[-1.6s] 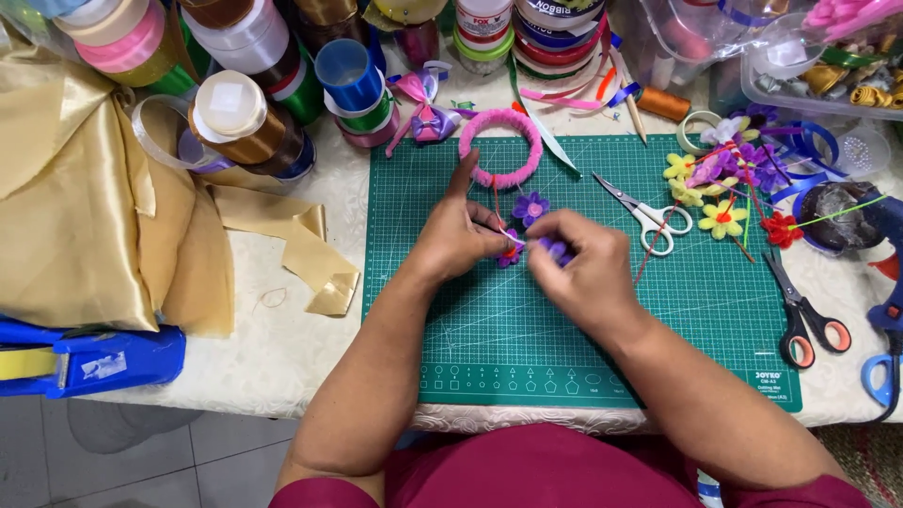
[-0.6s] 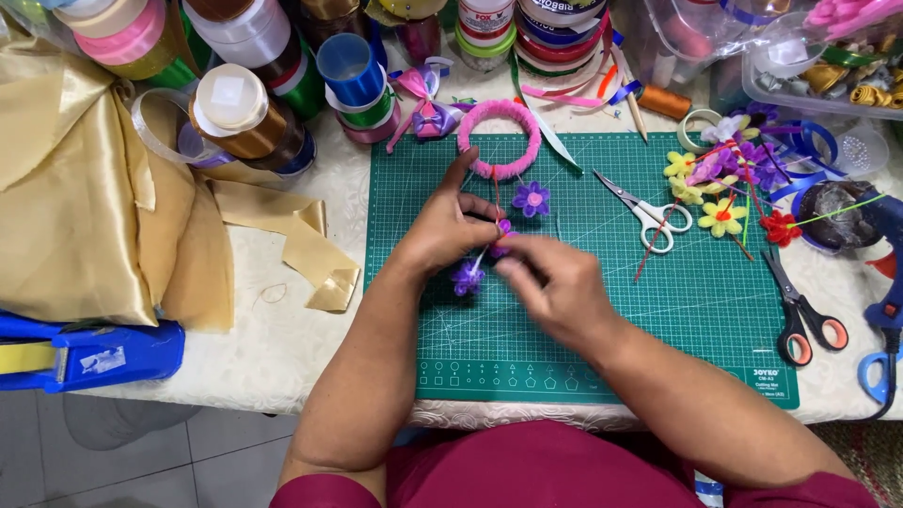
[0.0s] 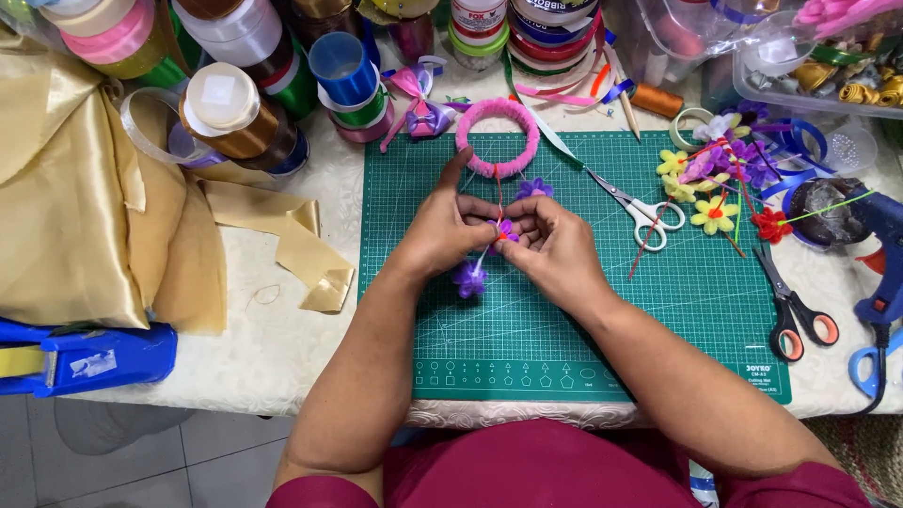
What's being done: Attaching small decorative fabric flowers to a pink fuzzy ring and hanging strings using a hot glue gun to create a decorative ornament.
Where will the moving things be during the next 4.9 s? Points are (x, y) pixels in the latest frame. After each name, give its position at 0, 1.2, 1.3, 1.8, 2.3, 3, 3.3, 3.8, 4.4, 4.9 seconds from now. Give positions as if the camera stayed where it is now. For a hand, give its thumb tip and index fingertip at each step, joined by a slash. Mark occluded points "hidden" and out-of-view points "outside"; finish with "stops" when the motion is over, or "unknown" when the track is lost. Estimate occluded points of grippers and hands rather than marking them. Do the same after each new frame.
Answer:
pink fuzzy ring with hanging flowers: (497, 138) (497, 138) (497, 138) (494, 138) (513, 133) outside outside outside outside outside
purple flower with white string: (470, 279) (492, 295) (483, 296) (477, 294) (467, 301) hidden hidden hidden hidden hidden
left hand: (493, 233)/(469, 151) (504, 256)/(486, 167) (499, 259)/(489, 169) (479, 142)/(449, 138) (477, 154)/(473, 167) outside outside outside outside (584, 32)/outside
right hand: (501, 246)/(508, 216) (507, 238)/(516, 211) (507, 238)/(514, 211) (511, 242)/(514, 219) (565, 185)/(566, 172) outside outside outside outside outside

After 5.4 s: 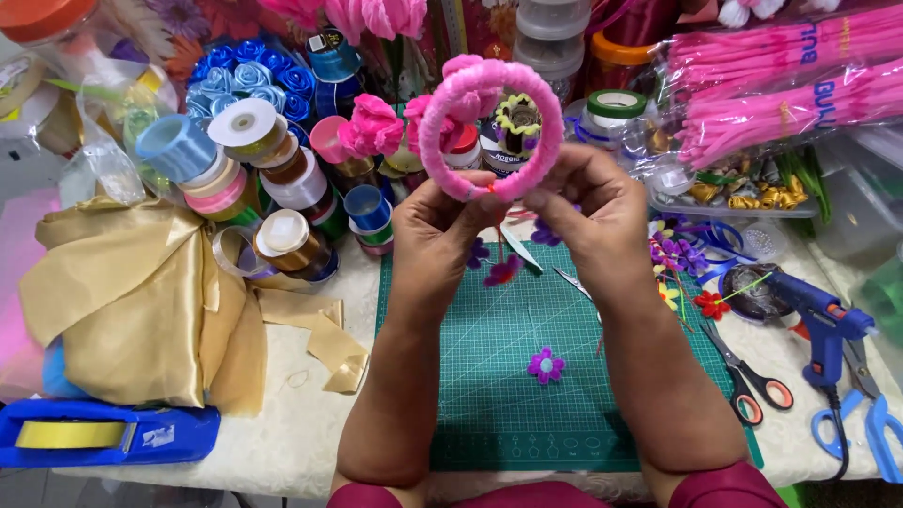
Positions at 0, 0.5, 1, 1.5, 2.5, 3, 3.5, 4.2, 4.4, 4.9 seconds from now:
pink fuzzy ring with hanging flowers: (491, 131) (491, 150) (508, 183) (545, 223) (553, 221) (445, 143) (427, 136) (400, 135) (405, 143) (427, 141)
left hand: (503, 198)/(495, 176) (516, 217)/(501, 189) (512, 212)/(494, 188) (521, 243)/(503, 210) (530, 226)/(512, 204) (483, 203)/(468, 175) (465, 200)/(454, 178) (436, 200)/(425, 185) (441, 212)/(425, 195) (454, 210)/(437, 190)
right hand: (523, 193)/(538, 162) (501, 222)/(509, 213) (525, 211)/(524, 211) (513, 231)/(535, 189) (513, 214)/(526, 195) (496, 249)/(501, 187) (485, 276)/(479, 263) (477, 274)/(477, 266) (475, 262)/(477, 260) (464, 280)/(469, 271)

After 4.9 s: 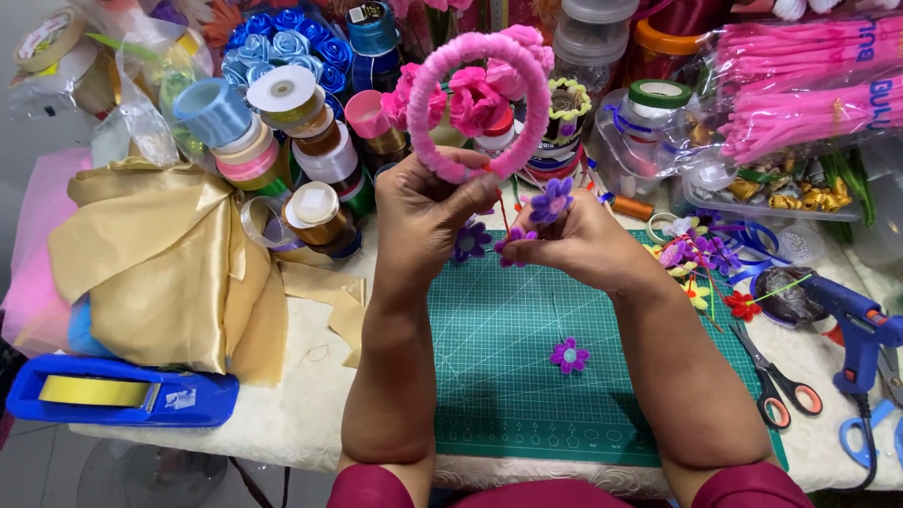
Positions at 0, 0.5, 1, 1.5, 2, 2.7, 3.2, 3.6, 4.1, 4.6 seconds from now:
pink fuzzy ring with hanging flowers: (478, 109) (513, 132) (575, 130) (574, 133) (574, 133) (561, 150) (536, 102) (543, 109) (543, 106) (553, 110)
left hand: (504, 179)/(486, 159) (521, 207)/(512, 180) (530, 210)/(516, 152) (523, 208)/(512, 146) (541, 190)/(519, 130) (534, 201)/(533, 164) (525, 170)/(521, 150) (548, 179)/(548, 159) (539, 179)/(538, 159) (554, 179)/(550, 165)
right hand: (501, 257)/(507, 248) (594, 180)/(570, 150) (615, 165)/(608, 150) (614, 164)/(608, 152) (608, 165)/(605, 151) (597, 170)/(593, 159) (610, 173)/(612, 174) (562, 187)/(564, 195) (566, 190)/(567, 195) (569, 175)/(570, 182)

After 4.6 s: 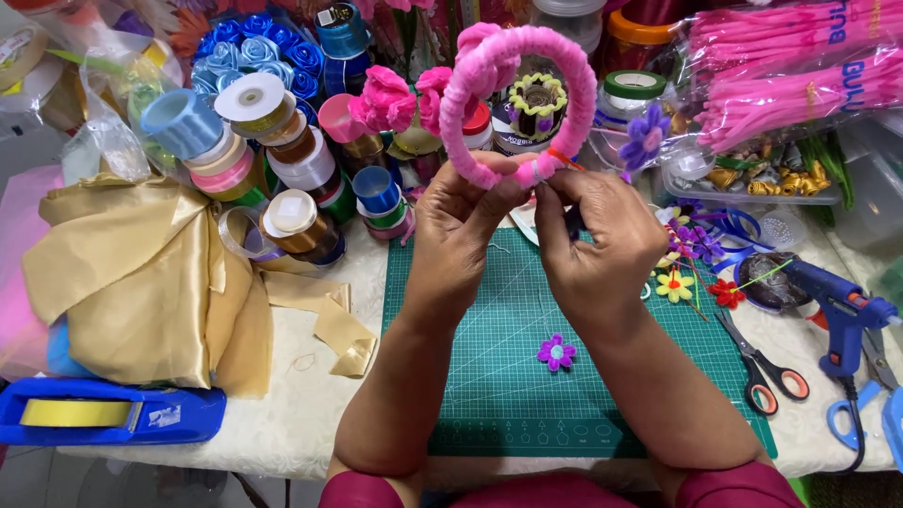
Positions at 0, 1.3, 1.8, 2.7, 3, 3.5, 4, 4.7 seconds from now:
pink fuzzy ring with hanging flowers: (518, 109) (456, 231) (490, 218) (506, 170) (580, 137) (552, 127) (528, 116) (577, 155)
left hand: (522, 179)/(519, 165) (501, 211)/(515, 186) (517, 213)/(515, 204) (495, 169)/(488, 157) (541, 201)/(529, 161) (524, 191)/(514, 163) (501, 179)/(481, 157) (535, 188)/(524, 169)
right hand: (538, 174)/(539, 181) (537, 240)/(535, 222) (529, 232)/(534, 220) (519, 212)/(527, 192) (538, 187)/(540, 171) (553, 194)/(558, 146) (617, 175)/(619, 169) (568, 188)/(552, 202)

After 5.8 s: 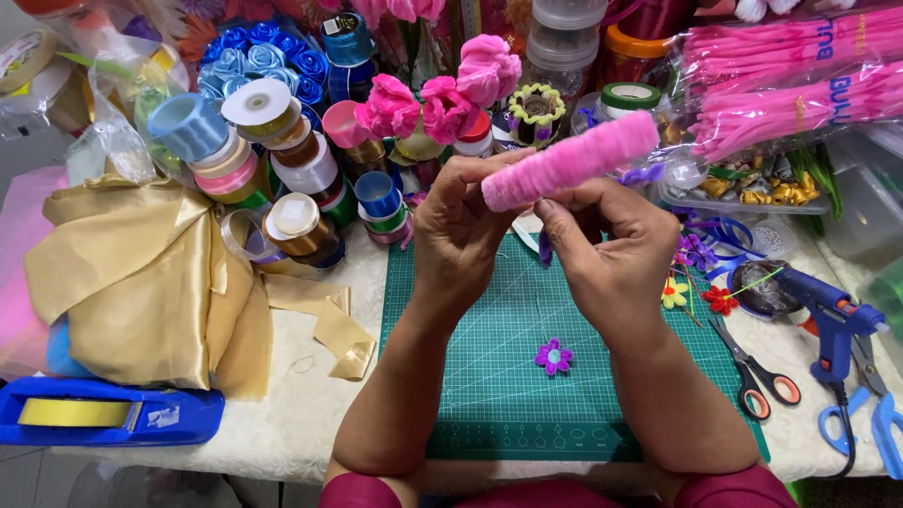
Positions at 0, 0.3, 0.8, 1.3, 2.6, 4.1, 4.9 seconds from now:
pink fuzzy ring with hanging flowers: (570, 162) (538, 127) (529, 118) (525, 122) (508, 114) (494, 119) (502, 121)
left hand: (527, 195)/(517, 171) (516, 188)/(501, 170) (512, 181)/(500, 164) (489, 184)/(478, 160) (481, 187)/(471, 166) (519, 193)/(484, 178) (530, 193)/(487, 190)
right hand: (542, 196)/(542, 206) (534, 196)/(536, 196) (527, 198)/(522, 200) (617, 210)/(632, 209) (581, 181)/(606, 173) (525, 210)/(519, 202) (521, 225)/(513, 216)

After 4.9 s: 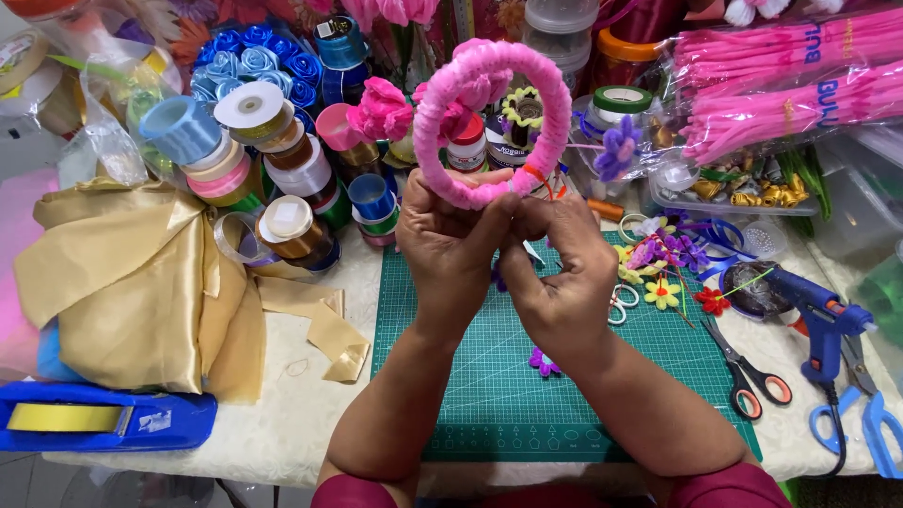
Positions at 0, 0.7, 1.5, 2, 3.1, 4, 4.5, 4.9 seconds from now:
pink fuzzy ring with hanging flowers: (492, 124) (504, 141) (548, 173) (567, 168) (517, 143) (515, 143) (528, 157) (537, 164)
left hand: (522, 195)/(478, 192) (494, 220)/(486, 170) (519, 250)/(507, 213) (540, 249)/(519, 213) (492, 209)/(481, 175) (495, 206)/(479, 169) (495, 218)/(500, 182) (505, 227)/(509, 191)
right hand: (512, 228)/(504, 219) (541, 211)/(544, 188) (535, 266)/(546, 227) (538, 251)/(554, 235) (556, 207)/(551, 181) (552, 201)/(548, 183) (565, 223)/(565, 202) (570, 232)/(559, 221)

